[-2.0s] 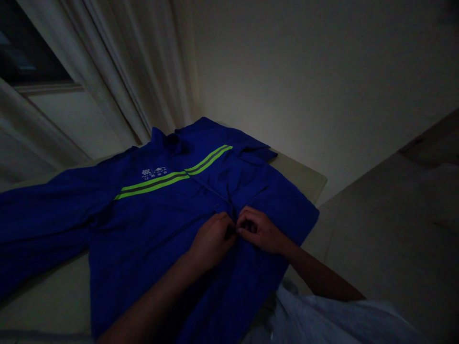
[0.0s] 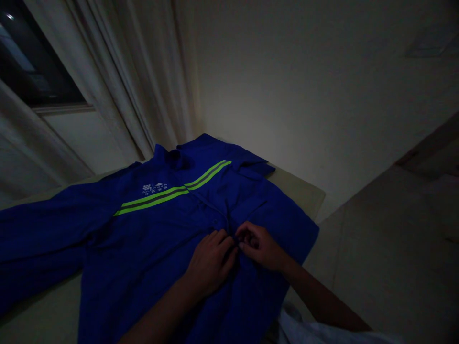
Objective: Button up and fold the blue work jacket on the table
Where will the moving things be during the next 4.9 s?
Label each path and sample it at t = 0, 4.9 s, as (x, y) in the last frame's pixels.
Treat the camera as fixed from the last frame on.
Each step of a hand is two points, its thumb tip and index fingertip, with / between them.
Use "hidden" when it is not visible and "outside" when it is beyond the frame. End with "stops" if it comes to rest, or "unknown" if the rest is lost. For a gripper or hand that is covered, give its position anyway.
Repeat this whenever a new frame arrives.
blue work jacket with green stripes: (212, 227) (195, 223)
right hand: (237, 246)/(236, 237) (212, 177)/(211, 171)

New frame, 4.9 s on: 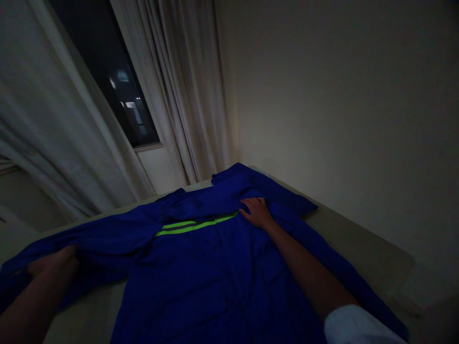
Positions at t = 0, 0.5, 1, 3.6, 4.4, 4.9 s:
blue work jacket with green stripes: (219, 258) (220, 259) (223, 259) (237, 273) stops

